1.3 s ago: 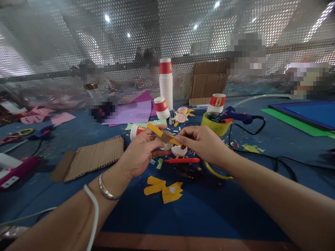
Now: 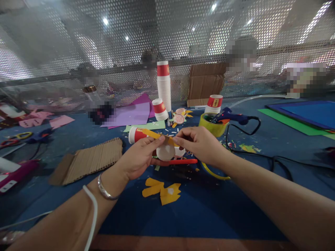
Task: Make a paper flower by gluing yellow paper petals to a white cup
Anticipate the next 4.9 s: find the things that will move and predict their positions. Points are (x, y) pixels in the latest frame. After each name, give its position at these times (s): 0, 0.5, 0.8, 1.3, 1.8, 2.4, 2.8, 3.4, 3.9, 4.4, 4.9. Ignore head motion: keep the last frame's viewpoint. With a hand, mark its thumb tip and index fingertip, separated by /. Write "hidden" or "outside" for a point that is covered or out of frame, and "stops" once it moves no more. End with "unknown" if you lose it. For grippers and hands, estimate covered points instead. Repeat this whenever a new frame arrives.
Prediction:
left hand: (168, 135)/(173, 144) (168, 136)/(175, 143) (168, 136)/(174, 144) (169, 134)/(171, 145) (170, 135)/(174, 147) (172, 136)/(174, 149) (170, 136)/(167, 147) (173, 142)/(170, 147) (175, 145)/(170, 148) (175, 144)/(169, 149) (176, 161)/(167, 135)
right hand: (172, 139)/(177, 147) (172, 139)/(177, 148) (173, 140)/(177, 148) (172, 141)/(176, 148) (172, 140)/(172, 143) (172, 144)/(174, 146) (171, 143)/(173, 147) (170, 142)/(174, 146) (169, 145)/(174, 150) (170, 146)/(174, 150) (170, 143)/(175, 147)

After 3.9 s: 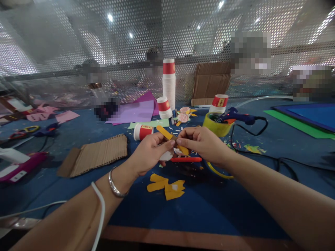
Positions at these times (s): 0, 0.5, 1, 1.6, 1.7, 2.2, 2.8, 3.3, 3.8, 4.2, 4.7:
white cup base with yellow petals: (167, 150) (168, 150) (171, 146) (170, 143) (170, 142) (169, 139) (166, 137) (162, 135) (165, 136) (167, 138) (169, 142)
plain white cup base: (179, 152) (179, 152) (179, 152) (179, 152) (179, 152) (179, 152) (179, 152) (181, 148) (182, 143) (181, 134) (176, 141)
left hand: (181, 142)/(175, 145) (181, 141)/(174, 146) (182, 158)/(172, 132) (176, 144)/(167, 125) (175, 143)/(167, 125) (175, 139)/(175, 129) (172, 134)/(173, 130) (165, 132)/(165, 126) (164, 134)/(166, 123) (166, 136)/(169, 127) (168, 138)/(175, 134)
right hand: (175, 142)/(179, 147) (176, 142)/(180, 147) (176, 139)/(181, 144) (175, 146)/(178, 144) (175, 146)/(177, 141) (174, 143)/(176, 136) (174, 142)/(175, 135) (179, 150)/(179, 142) (181, 147)/(178, 137) (179, 138)/(178, 126) (174, 145)/(172, 133)

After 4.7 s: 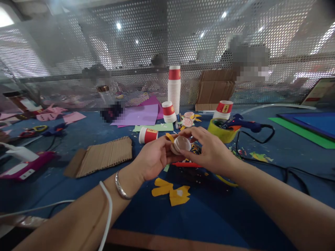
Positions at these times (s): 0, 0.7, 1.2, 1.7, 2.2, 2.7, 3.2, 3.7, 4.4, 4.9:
white cup base with yellow petals: (175, 146) (175, 144) (177, 144) (177, 143) (177, 143) (177, 144) (174, 142) (174, 144) (174, 143) (176, 139)
left hand: (174, 142)/(181, 139) (175, 143)/(178, 139) (178, 147)/(177, 138) (184, 157)/(183, 137) (185, 153)/(185, 139) (186, 146)/(183, 138) (185, 145)/(178, 134) (185, 148)/(181, 136) (183, 139)/(176, 134) (182, 140)/(176, 131)
right hand: (180, 149)/(178, 137) (184, 151)/(179, 138) (186, 150)/(178, 138) (189, 151)/(180, 138) (187, 151)/(179, 136) (188, 154)/(174, 140) (184, 146)/(179, 139) (186, 141)/(179, 139) (187, 140)/(179, 138) (186, 139)/(183, 134)

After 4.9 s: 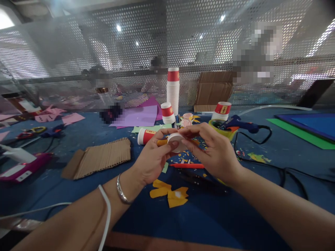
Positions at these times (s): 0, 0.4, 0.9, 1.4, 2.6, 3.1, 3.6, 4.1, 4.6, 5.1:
left hand: (180, 141)/(175, 132) (175, 135)/(175, 133) (175, 144)/(182, 133) (176, 148)/(179, 138) (181, 147)/(180, 134) (179, 145)/(179, 136) (179, 149)/(179, 137) (177, 144)/(178, 137) (173, 137)/(172, 135) (174, 138)/(169, 135)
right hand: (184, 140)/(181, 135) (187, 138)/(183, 137) (185, 142)/(179, 142) (183, 143)/(179, 145) (180, 139)/(186, 141) (181, 138)/(184, 138) (181, 138)/(184, 138) (181, 136)/(184, 138) (179, 140)/(180, 140) (187, 140)/(185, 141)

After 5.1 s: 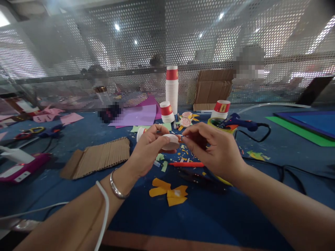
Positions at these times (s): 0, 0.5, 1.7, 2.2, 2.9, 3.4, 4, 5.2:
left hand: (173, 137)/(167, 134) (174, 140)/(167, 136) (177, 144)/(173, 141) (176, 144)/(174, 139) (178, 147)/(177, 143) (180, 146)/(176, 141) (180, 145)/(177, 144) (181, 145)/(175, 144)
right hand: (185, 139)/(183, 140) (185, 144)/(179, 143) (184, 145)/(181, 147) (181, 146)/(178, 144) (182, 146)/(178, 145) (185, 144)/(182, 146) (186, 143)/(183, 147) (185, 144)/(181, 149)

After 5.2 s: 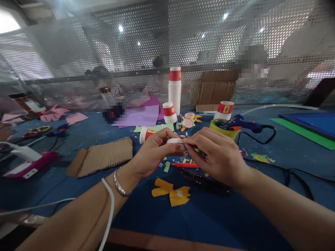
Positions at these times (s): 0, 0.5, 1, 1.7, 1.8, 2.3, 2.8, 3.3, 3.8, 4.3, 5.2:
white cup base with yellow petals: (175, 142) (176, 142) (176, 141) (177, 142) (177, 141) (179, 140) (176, 150) (174, 152) (173, 154) (175, 156) (175, 148)
plain white cup base: (176, 146) (178, 146) (178, 145) (179, 148) (180, 146) (182, 144) (181, 153) (178, 155) (178, 158) (179, 160) (179, 152)
left hand: (184, 145)/(178, 144) (178, 137)/(175, 140) (177, 136)/(177, 139) (179, 138)/(182, 144) (180, 138)/(184, 143) (187, 149)/(187, 144) (178, 143)/(187, 150) (179, 147)/(181, 157) (177, 147)/(180, 159) (181, 142)/(181, 161) (183, 165)/(184, 152)
right hand: (188, 144)/(184, 149) (189, 142)/(182, 144) (189, 141)/(182, 142) (187, 142)/(188, 149) (189, 141)/(190, 148) (189, 141)/(191, 144) (187, 146)/(177, 144) (186, 150)/(176, 149) (185, 151)/(176, 153) (186, 148)/(182, 153) (183, 147)/(184, 145)

